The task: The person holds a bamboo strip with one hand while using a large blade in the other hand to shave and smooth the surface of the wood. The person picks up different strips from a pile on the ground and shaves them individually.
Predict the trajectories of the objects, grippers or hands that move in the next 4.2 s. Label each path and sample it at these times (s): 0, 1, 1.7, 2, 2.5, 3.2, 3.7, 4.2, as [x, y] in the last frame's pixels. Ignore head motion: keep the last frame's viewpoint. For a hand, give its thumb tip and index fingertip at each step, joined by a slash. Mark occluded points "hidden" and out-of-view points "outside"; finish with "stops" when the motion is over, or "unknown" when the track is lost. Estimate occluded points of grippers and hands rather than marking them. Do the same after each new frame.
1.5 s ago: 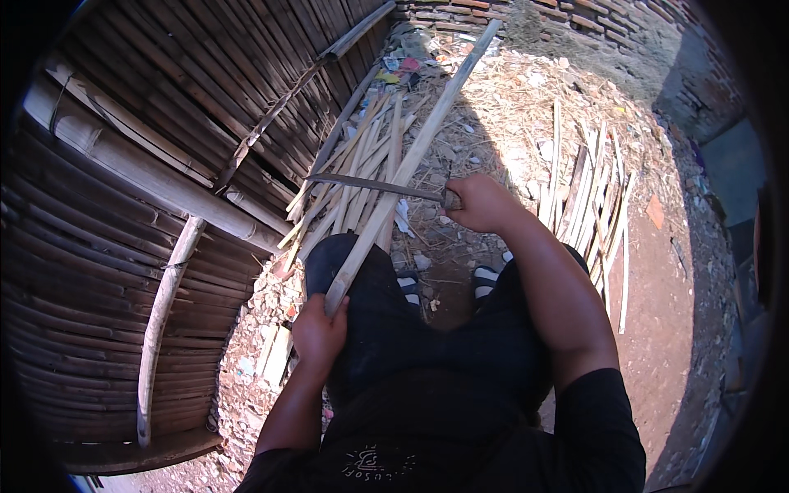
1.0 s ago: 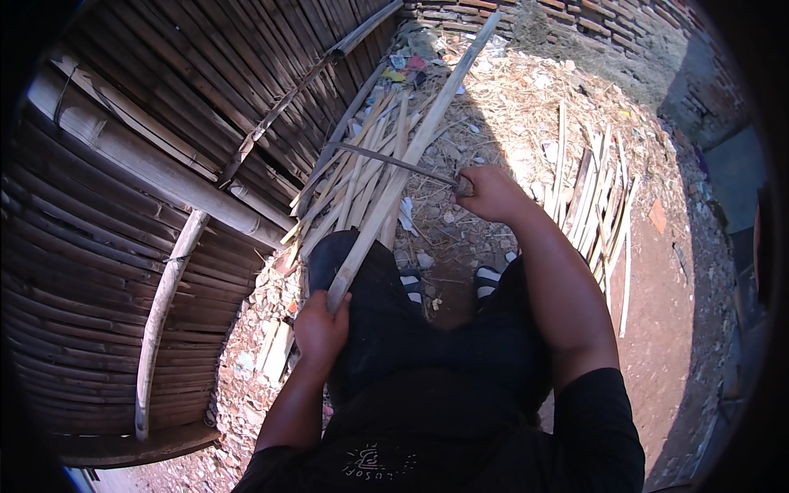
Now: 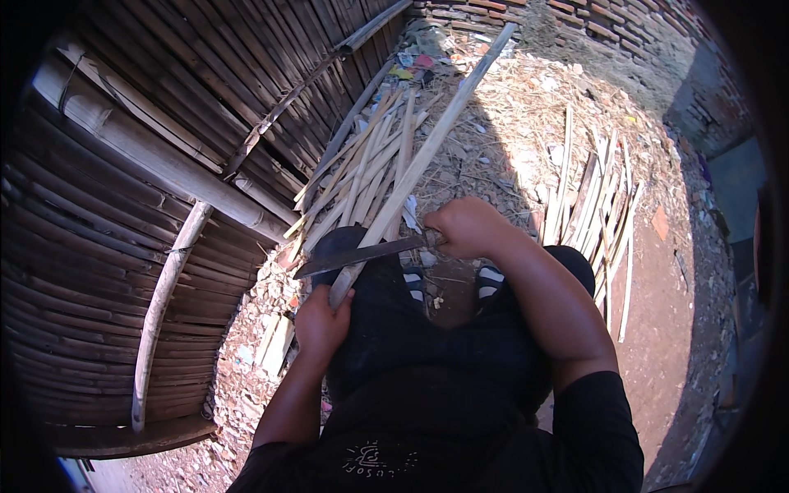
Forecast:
machete with wooden handle: [375, 251] [418, 160] [413, 167] [370, 244] [371, 231] [376, 236] [415, 169] [403, 178]
right hand: [440, 245]/[442, 226] [464, 207]/[475, 191] [459, 209]/[469, 193] [437, 242]/[441, 223] [438, 241]/[443, 223] [439, 238]/[444, 222] [466, 206]/[475, 192] [458, 212]/[464, 195]

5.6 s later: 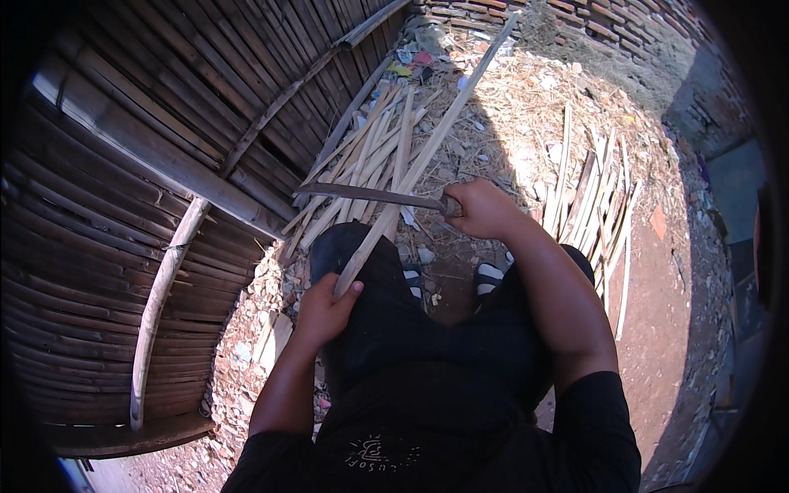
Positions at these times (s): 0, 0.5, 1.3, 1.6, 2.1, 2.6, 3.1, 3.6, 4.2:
long pale bamboo strip: [427, 153] [407, 143] [426, 150] [427, 143] [417, 145] [428, 155] [411, 130] [384, 110] [377, 92]
machete with wooden handle: [383, 196] [389, 193] [371, 244] [396, 187] [375, 223] [369, 241] [367, 205] [320, 266] [307, 263]
left hand: [360, 284]/[342, 291] [357, 295]/[348, 305] [364, 298]/[348, 302] [370, 295]/[353, 300] [360, 305]/[339, 303] [359, 309]/[337, 299] [350, 303]/[329, 299] [337, 286]/[313, 283] [345, 273]/[323, 264]
right hand: [447, 219]/[453, 204] [452, 218]/[458, 202] [442, 241]/[443, 221] [457, 224]/[462, 203] [443, 248]/[448, 225] [443, 259]/[450, 235] [440, 243]/[444, 221] [400, 267]/[395, 241] [400, 254]/[388, 230]

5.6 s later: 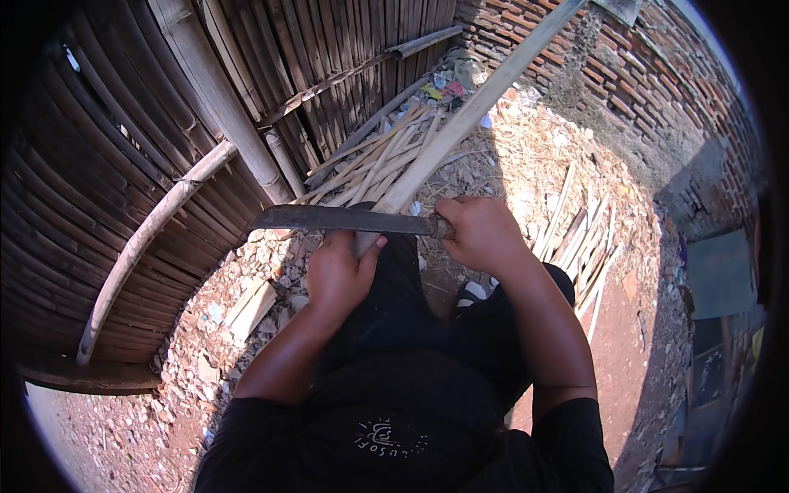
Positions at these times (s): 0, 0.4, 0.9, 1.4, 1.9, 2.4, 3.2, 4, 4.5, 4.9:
long pale bamboo strip: [466, 120] [468, 122] [462, 117] [459, 115] [471, 105] [477, 113] [469, 115] [462, 122] [475, 145] [467, 144]
machete with wooden handle: [357, 221] [372, 201] [358, 211] [362, 206] [376, 189] [369, 218] [377, 203] [378, 203] [407, 203] [405, 196]
left hand: [383, 240]/[356, 228] [383, 241]/[355, 229] [380, 236]/[353, 226] [379, 239]/[352, 229] [375, 245]/[348, 234] [375, 255]/[349, 243] [373, 256]/[348, 247] [373, 251]/[348, 244] [380, 252]/[358, 247] [382, 250]/[361, 242]
right hand: [452, 238]/[445, 212] [460, 229]/[455, 205] [453, 228]/[448, 202] [454, 227]/[451, 204] [463, 218]/[463, 197] [457, 235]/[457, 217] [460, 231]/[459, 210] [457, 227]/[456, 208] [463, 226]/[467, 213] [464, 219]/[471, 203]

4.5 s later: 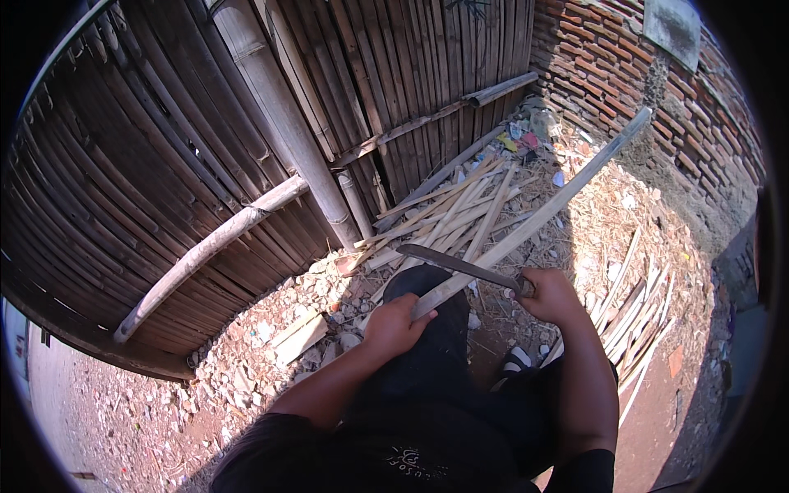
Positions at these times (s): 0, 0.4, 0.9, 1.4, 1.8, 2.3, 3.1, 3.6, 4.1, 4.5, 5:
long pale bamboo strip: [542, 216] [535, 216] [537, 212] [521, 216] [513, 213] [513, 216] [513, 207] [510, 209] [509, 206] [512, 214] [515, 215]
machete with wooden handle: [469, 269] [467, 262] [471, 262] [459, 276] [471, 260] [457, 266] [496, 232] [495, 229] [500, 226] [482, 249] [496, 231]
left hand: [434, 315]/[414, 305] [436, 313]/[418, 301] [432, 311]/[412, 302] [421, 311]/[402, 300] stops
right hand: [519, 299]/[526, 286] [521, 294]/[531, 277] [529, 294]/[538, 281] [528, 290]/[532, 280] [532, 290]/[535, 277] [525, 293]/[530, 278] [541, 285]/[547, 271] [541, 281]/[547, 269] [546, 282]/[553, 268] [535, 289]/[538, 276] [539, 283]/[546, 269]

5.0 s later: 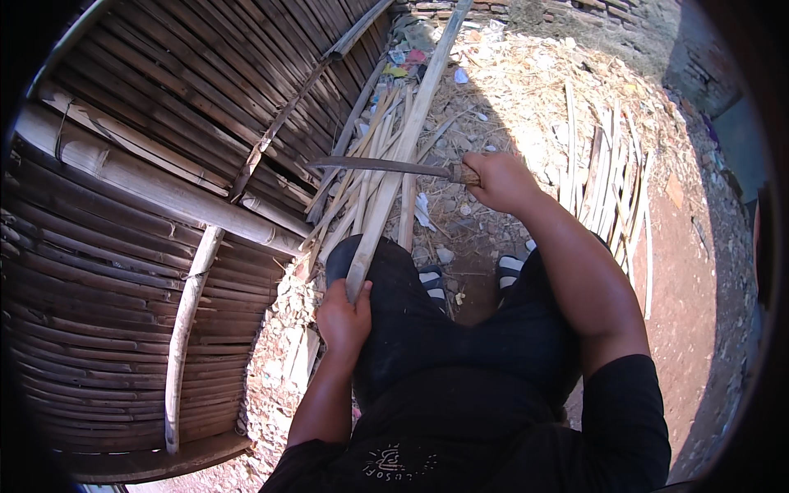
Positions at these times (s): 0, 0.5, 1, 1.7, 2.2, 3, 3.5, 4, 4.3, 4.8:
machete with wooden handle: [396, 166] [400, 161] [381, 194] [401, 153] [402, 149] [391, 203] [403, 165] [416, 132] [384, 226] [399, 161]
left hand: [367, 283]/[346, 285] [367, 284]/[345, 282] [371, 296]/[356, 301] [368, 290]/[358, 299] [368, 290]/[357, 294] stops
right hand: [472, 192]/[470, 175] [477, 191]/[475, 175] [467, 197]/[464, 182] [483, 180]/[485, 164] [481, 179]/[482, 163] [475, 198]/[471, 182] [483, 185]/[481, 169] [489, 171]/[489, 156] [469, 203]/[463, 190] [481, 180]/[481, 165]

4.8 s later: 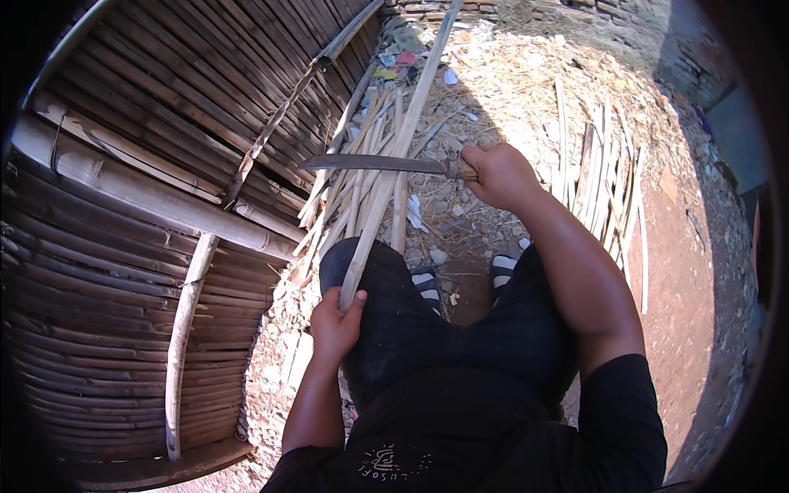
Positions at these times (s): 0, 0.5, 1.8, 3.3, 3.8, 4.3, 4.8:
long pale bamboo strip: [401, 145] [404, 145] [405, 128] [410, 143] stops
machete with wooden handle: [390, 164] [397, 151] [412, 131] [374, 244] [389, 181] [410, 133] [375, 232]
right hand: [472, 180]/[471, 165] [475, 179]/[474, 164] [480, 169]/[486, 155] [454, 215]/[448, 201] [472, 191]/[468, 174] [484, 169]/[484, 153] [454, 203]/[450, 192]

